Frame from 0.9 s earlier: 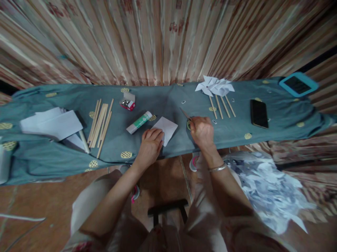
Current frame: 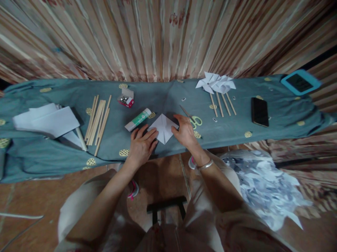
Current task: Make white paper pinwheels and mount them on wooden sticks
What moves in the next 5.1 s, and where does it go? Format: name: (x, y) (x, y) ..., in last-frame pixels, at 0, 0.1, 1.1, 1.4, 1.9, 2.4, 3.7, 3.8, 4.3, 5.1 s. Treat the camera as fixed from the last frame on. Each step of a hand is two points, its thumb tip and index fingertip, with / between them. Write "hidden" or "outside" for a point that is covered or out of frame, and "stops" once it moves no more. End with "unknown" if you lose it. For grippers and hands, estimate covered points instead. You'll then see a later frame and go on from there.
green and white glue stick: (140, 118) (140, 118) (140, 118) (140, 118) (140, 118) (140, 118) (141, 119) (142, 118) (166, 123) (181, 116)
white glue stick cap: (129, 127) (129, 127) (129, 127) (129, 127) (129, 127) (129, 127) (131, 127) (131, 127) (150, 133) (144, 131)
left hand: (157, 141)/(160, 133) (156, 141)/(159, 132) (156, 141)/(161, 134) (156, 141)/(161, 135) (156, 141)/(160, 135) (150, 137)/(154, 131) (135, 127)/(134, 122) (137, 126)/(136, 122) (157, 135)/(158, 130) (147, 132)/(151, 122)
right hand: (173, 127)/(172, 116) (174, 127)/(173, 116) (170, 139)/(162, 138) (170, 142)/(162, 143) (174, 135)/(166, 137) (169, 129)/(162, 128) (167, 125)/(159, 124) (167, 125)/(160, 124) (165, 121)/(164, 123) (173, 116)/(173, 117)

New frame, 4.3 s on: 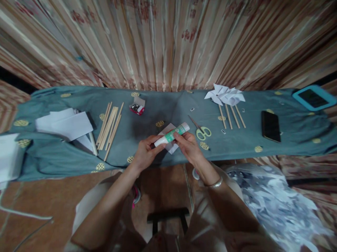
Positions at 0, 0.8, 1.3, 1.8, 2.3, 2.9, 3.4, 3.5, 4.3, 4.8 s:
green and white glue stick: (175, 133) (191, 126) (183, 122) (179, 122) (175, 123) (180, 123) (176, 122) (175, 122) (178, 121) (174, 124)
white glue stick cap: (159, 142) (153, 139) (150, 137) stops
left hand: (166, 144)/(166, 139) (155, 140)/(159, 130) (174, 157)/(174, 146) stops
right hand: (175, 132)/(173, 133) (183, 126)/(182, 127) (172, 128)/(179, 130) (168, 129)/(177, 129) (165, 132)/(172, 130) (170, 131)/(177, 130) (166, 130)/(173, 128) (166, 131)/(172, 129) (168, 129)/(175, 127) (164, 133)/(171, 131)

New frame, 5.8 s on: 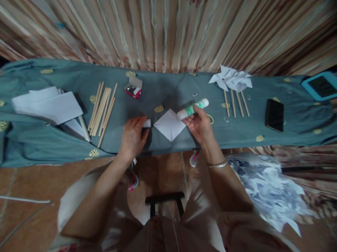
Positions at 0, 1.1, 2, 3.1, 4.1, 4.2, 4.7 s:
green and white glue stick: (194, 108) (175, 114) (167, 121) (144, 114) stops
white glue stick cap: (146, 124) (156, 124) (152, 129) (131, 122) stops
left hand: (148, 128)/(148, 117) (159, 129)/(157, 121) (160, 129)/(158, 122) (165, 135)/(167, 133) (169, 144)/(171, 140) stops
right hand: (193, 105)/(191, 109) (173, 115)/(173, 115) (163, 122)/(163, 122) (178, 135)/(172, 134) (175, 139)/(173, 140) (175, 138)/(173, 140) (174, 137)/(173, 137)

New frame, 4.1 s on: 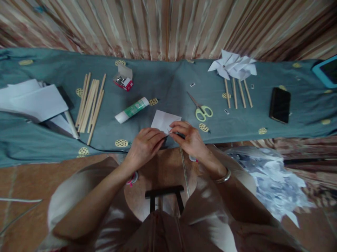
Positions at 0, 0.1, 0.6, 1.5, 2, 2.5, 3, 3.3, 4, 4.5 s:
right hand: (170, 134)/(169, 135) (170, 133)/(168, 135) (169, 132)/(168, 133) (170, 132)/(166, 134) (169, 132)/(164, 132) (167, 133)/(160, 134) (168, 130)/(161, 132) (179, 125)/(169, 120) (174, 131)/(167, 129) (179, 134)/(173, 130)

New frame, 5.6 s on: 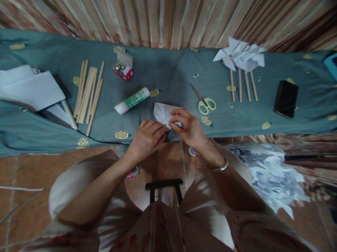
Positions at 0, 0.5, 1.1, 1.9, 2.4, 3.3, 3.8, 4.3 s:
left hand: (166, 134)/(169, 130) (167, 134)/(170, 131) (166, 134)/(170, 130) (166, 133)/(170, 130) (166, 133)/(169, 131) (159, 124)/(161, 122) (169, 133)/(170, 130) (165, 133)/(167, 131)
right hand: (171, 122)/(169, 126) (170, 121)/(168, 124) (171, 121)/(168, 123) (170, 122)/(165, 124) (170, 125)/(162, 125) (180, 119)/(174, 110) (180, 124)/(173, 115) (179, 134)/(176, 127)

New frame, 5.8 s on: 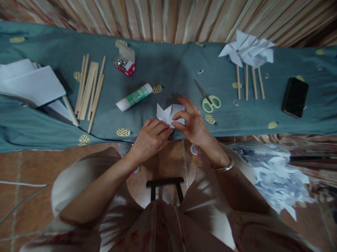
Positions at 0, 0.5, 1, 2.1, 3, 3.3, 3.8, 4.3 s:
left hand: (169, 134)/(173, 131) (170, 133)/(172, 130) (170, 133)/(172, 130) (171, 133)/(172, 130) (165, 127)/(168, 126) (161, 124)/(165, 122) (172, 132)/(174, 129) (169, 130)/(171, 127)
right hand: (172, 122)/(173, 122) (172, 122)/(173, 122) (172, 121)/(172, 121) (173, 123)/(167, 125) (185, 115)/(176, 109) (186, 117)/(175, 111) (184, 117)/(173, 112) (183, 119)/(172, 113)

